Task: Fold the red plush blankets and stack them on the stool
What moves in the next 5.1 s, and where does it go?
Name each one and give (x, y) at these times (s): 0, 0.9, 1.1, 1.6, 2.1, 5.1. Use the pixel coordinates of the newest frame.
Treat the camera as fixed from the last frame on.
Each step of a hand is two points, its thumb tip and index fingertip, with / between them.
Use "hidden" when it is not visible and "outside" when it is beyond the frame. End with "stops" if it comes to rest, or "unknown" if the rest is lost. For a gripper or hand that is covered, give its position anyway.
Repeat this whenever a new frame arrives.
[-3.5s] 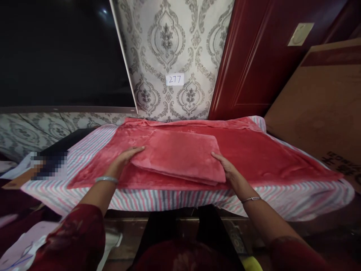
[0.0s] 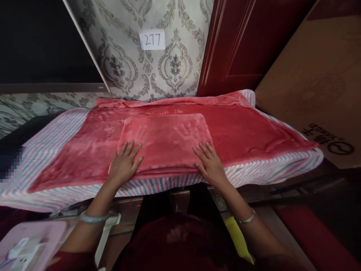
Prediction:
folded red plush blanket: (165, 142) (164, 143) (168, 144) (169, 148) (166, 144) (169, 150)
left hand: (142, 156)/(141, 144) (121, 170)/(120, 154) (115, 169)/(112, 158) (117, 164)/(115, 168) (119, 160)/(118, 161) (127, 116)/(129, 120)
right hand: (195, 161)/(193, 148) (213, 168)/(212, 148) (214, 167)/(216, 149) (211, 166)/(212, 161) (214, 160)/(218, 153) (195, 115)/(195, 116)

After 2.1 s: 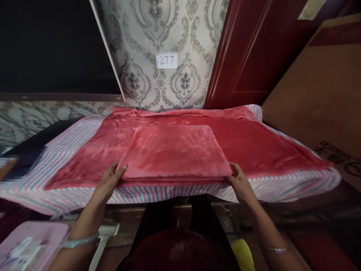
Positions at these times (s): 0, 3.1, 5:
left hand: (130, 163)/(128, 164) (139, 123)/(140, 127) unknown
right hand: (221, 171)/(225, 164) (203, 125)/(202, 126) (213, 149)/(211, 143)

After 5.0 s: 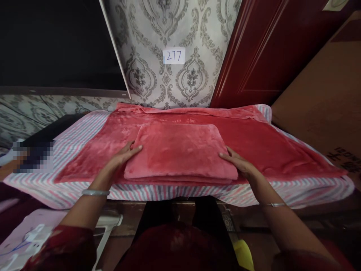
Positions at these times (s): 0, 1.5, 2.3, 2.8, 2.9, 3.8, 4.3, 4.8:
folded red plush blanket: (179, 151) (176, 153) (176, 153) (175, 151) (176, 152) (192, 147) (191, 151) (191, 154)
right hand: (218, 151)/(216, 144) (191, 132)/(194, 124) (192, 130)/(196, 125) (215, 145)/(213, 139) (215, 145)/(211, 142) (232, 137)/(232, 131) (244, 154)/(237, 156) (223, 166)/(215, 164)

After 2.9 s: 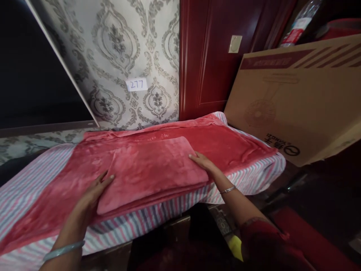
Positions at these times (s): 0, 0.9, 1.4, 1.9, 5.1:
folded red plush blanket: (153, 172) (165, 163) (167, 167) (164, 169) hidden
left hand: (113, 173)/(109, 171) (128, 167)/(121, 157) (134, 182)/(129, 172) (129, 177)/(127, 168) outside
right hand: (189, 155)/(185, 153) (199, 145)/(199, 140) (212, 157)/(208, 160) (196, 173)/(190, 173) unknown

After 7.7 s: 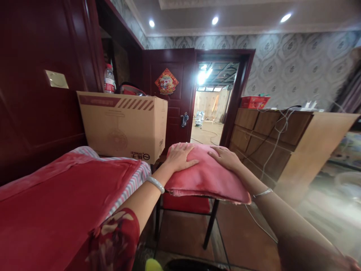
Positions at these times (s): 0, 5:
spread red plush blanket: (59, 199) outside

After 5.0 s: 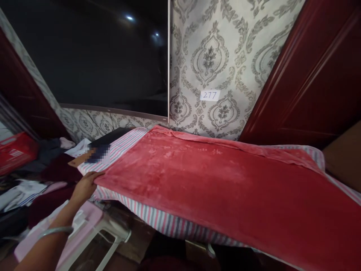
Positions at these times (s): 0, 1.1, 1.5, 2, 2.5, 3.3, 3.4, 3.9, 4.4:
spread red plush blanket: (209, 184) hidden hidden hidden (205, 187) (195, 174) stops

